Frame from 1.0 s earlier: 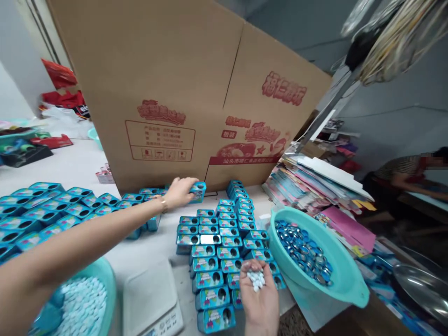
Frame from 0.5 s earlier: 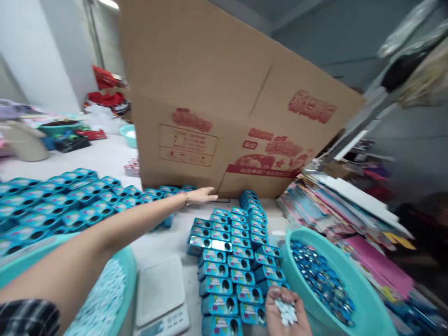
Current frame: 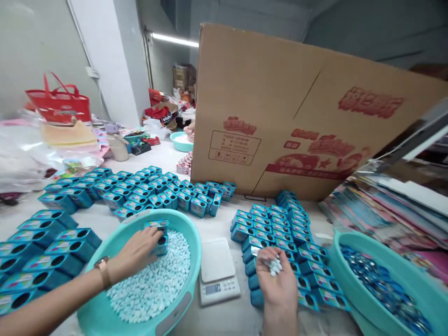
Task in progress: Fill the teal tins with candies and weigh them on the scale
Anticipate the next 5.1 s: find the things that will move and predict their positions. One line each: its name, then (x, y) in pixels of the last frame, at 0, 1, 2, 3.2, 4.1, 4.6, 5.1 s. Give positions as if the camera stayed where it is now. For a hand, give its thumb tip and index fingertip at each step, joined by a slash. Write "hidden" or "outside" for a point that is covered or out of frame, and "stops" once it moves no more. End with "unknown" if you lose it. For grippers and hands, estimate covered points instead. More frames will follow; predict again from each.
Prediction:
teal candy tin: (160, 240) (224, 242) (225, 244) (219, 244) (227, 246) (220, 245) (220, 245)
handful of pale candies: (274, 266) (263, 248) (239, 232) (241, 235) (263, 248) (257, 246) (247, 241)
left hand: (156, 252)/(163, 236) (203, 239)/(197, 205) (228, 253)/(231, 239) (214, 245)/(216, 238) (229, 239)/(230, 242) (201, 235)/(200, 230) (212, 245)/(214, 235)
right hand: (278, 252)/(282, 256) (269, 235)/(265, 237) (246, 221)/(241, 224) (248, 223)/(243, 227) (267, 236)/(266, 238) (263, 235)/(260, 236) (255, 229)/(252, 232)

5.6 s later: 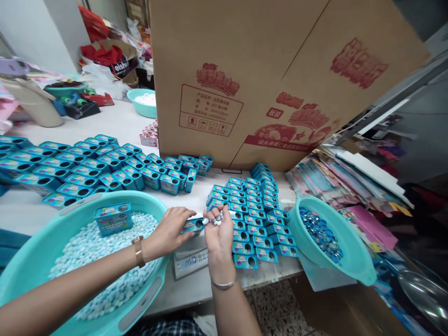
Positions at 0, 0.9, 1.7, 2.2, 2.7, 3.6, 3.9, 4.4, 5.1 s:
handful of pale candies: (218, 218) (244, 225) (223, 219) (244, 224) (221, 217) (245, 227) (247, 227) (230, 220) (243, 226)
left hand: (195, 233)/(198, 216) (192, 235)/(195, 215) (196, 237)/(198, 217) (188, 236)/(191, 216) (188, 229)/(188, 229) (203, 223)/(202, 225) (205, 222)/(205, 224) (205, 219)/(205, 222) (182, 223)/(183, 218)
right hand: (226, 204)/(222, 208) (251, 211)/(251, 215) (229, 206)/(227, 210) (251, 212)/(250, 215) (229, 206)/(225, 209) (252, 217)/(250, 220) (252, 216)/(250, 219) (241, 210)/(237, 214) (248, 212)/(249, 216)

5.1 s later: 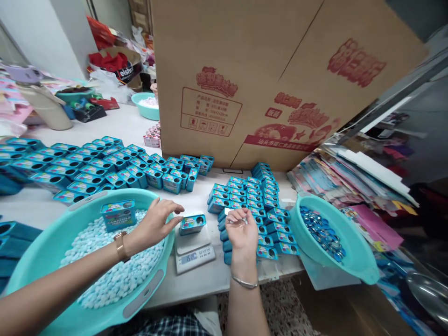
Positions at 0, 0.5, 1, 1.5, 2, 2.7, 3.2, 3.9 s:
teal candy tin: (193, 224) (193, 222) (193, 222) (194, 223) (192, 224) (194, 222) (194, 223) (225, 177)
handful of pale candies: (242, 221) (226, 211) (216, 212) (216, 214) (232, 213) (235, 216) (244, 227) (259, 244)
left hand: (183, 218)/(183, 213) (191, 229)/(193, 215) (192, 229)/(196, 213) (191, 229)/(194, 213) (189, 228)/(192, 211) (195, 227)/(198, 213) (196, 218)/(199, 210) (185, 225)/(188, 207)
right hand: (247, 208)/(247, 212) (233, 202)/(229, 205) (224, 202)/(218, 205) (223, 204)/(216, 206) (239, 203)/(234, 207) (244, 208)/(238, 210) (208, 208)/(206, 208) (264, 229)/(259, 229)

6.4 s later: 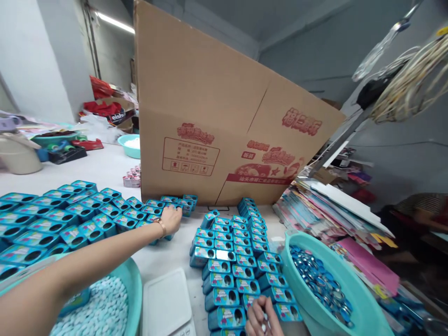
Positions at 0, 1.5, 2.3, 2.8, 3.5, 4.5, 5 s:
teal candy tin: (171, 230) (166, 294) (140, 309) outside outside (171, 294) (168, 296)
handful of pale candies: (265, 324) (233, 327) (184, 316) outside outside (234, 314) (219, 292)
left hand: (182, 224)/(181, 216) (158, 273)/(186, 274) (139, 323)/(153, 294) outside outside (170, 304)/(181, 271) (100, 328)/(100, 272)
right hand: (267, 296)/(258, 302) (237, 300)/(232, 305) (194, 294)/(191, 294) (65, 326)/(49, 335) (69, 324)/(67, 321) (238, 290)/(238, 290) (224, 273)/(220, 273)

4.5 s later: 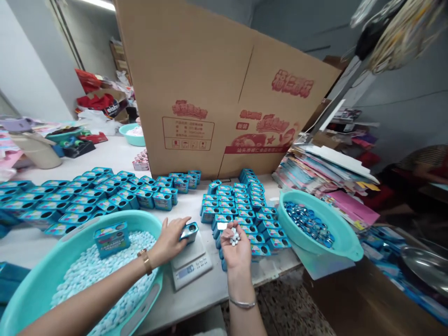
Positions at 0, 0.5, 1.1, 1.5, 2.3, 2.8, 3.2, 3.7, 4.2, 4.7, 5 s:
teal candy tin: (188, 232) (185, 234) (185, 234) (188, 230) (182, 233) (185, 231) (188, 231) (184, 232) (184, 232) (200, 225) (211, 215)
handful of pale candies: (234, 237) (222, 224) (207, 213) (194, 220) (238, 230) (233, 232) (234, 231) (223, 231) (242, 237) (253, 238) (260, 240)
left hand: (187, 237)/(193, 218) (143, 245)/(134, 216) (165, 247)/(165, 219) (191, 237)/(191, 221) (157, 238)/(158, 221) (174, 232)/(186, 224) (179, 232)/(191, 236) (191, 218)/(195, 220) (177, 211)/(179, 209) (198, 230)/(203, 221) (212, 218)/(217, 211)
right hand: (236, 224)/(237, 223) (224, 213)/(221, 213) (209, 201)/(206, 204) (203, 202)/(199, 205) (241, 215)/(243, 217) (235, 219)/(235, 222) (234, 219)/(234, 222) (224, 221)/(223, 223) (243, 227)/(245, 230) (254, 228)/(256, 231) (260, 230)/(263, 234)

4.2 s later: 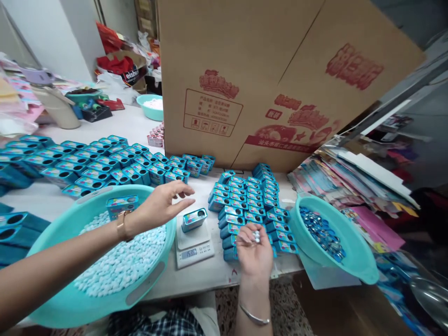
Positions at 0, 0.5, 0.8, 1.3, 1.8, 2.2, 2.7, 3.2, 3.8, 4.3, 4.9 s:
teal candy tin: (194, 219) (209, 213) (221, 204) (217, 207) stops
teal candy tin: (204, 165) (204, 165) (204, 165) (204, 165) (206, 166) (203, 208) (202, 221) (202, 219) (204, 216) (208, 224) (197, 220)
teal candy tin: (193, 168) (193, 168) (193, 168) (195, 169) (197, 171) (188, 230) (185, 248) (161, 222) (142, 252) stops
handful of pale candies: (256, 237) (267, 239) (273, 242) (275, 241) (275, 246) (274, 252) (255, 248) (248, 245) (255, 244) (260, 252) (256, 253)
left hand: (193, 198)/(194, 195) (207, 218)/(213, 210) (221, 208)/(228, 202) (208, 166)/(210, 155) (202, 173)/(206, 163) (197, 207)/(200, 197) (190, 226)/(194, 218) (171, 206)/(179, 181) (199, 221)/(196, 200) (205, 229)/(207, 213) (196, 223)/(203, 215)
right hand: (259, 226)/(261, 230) (269, 230)/(271, 233) (275, 233)/(277, 236) (277, 232)/(279, 235) unknown

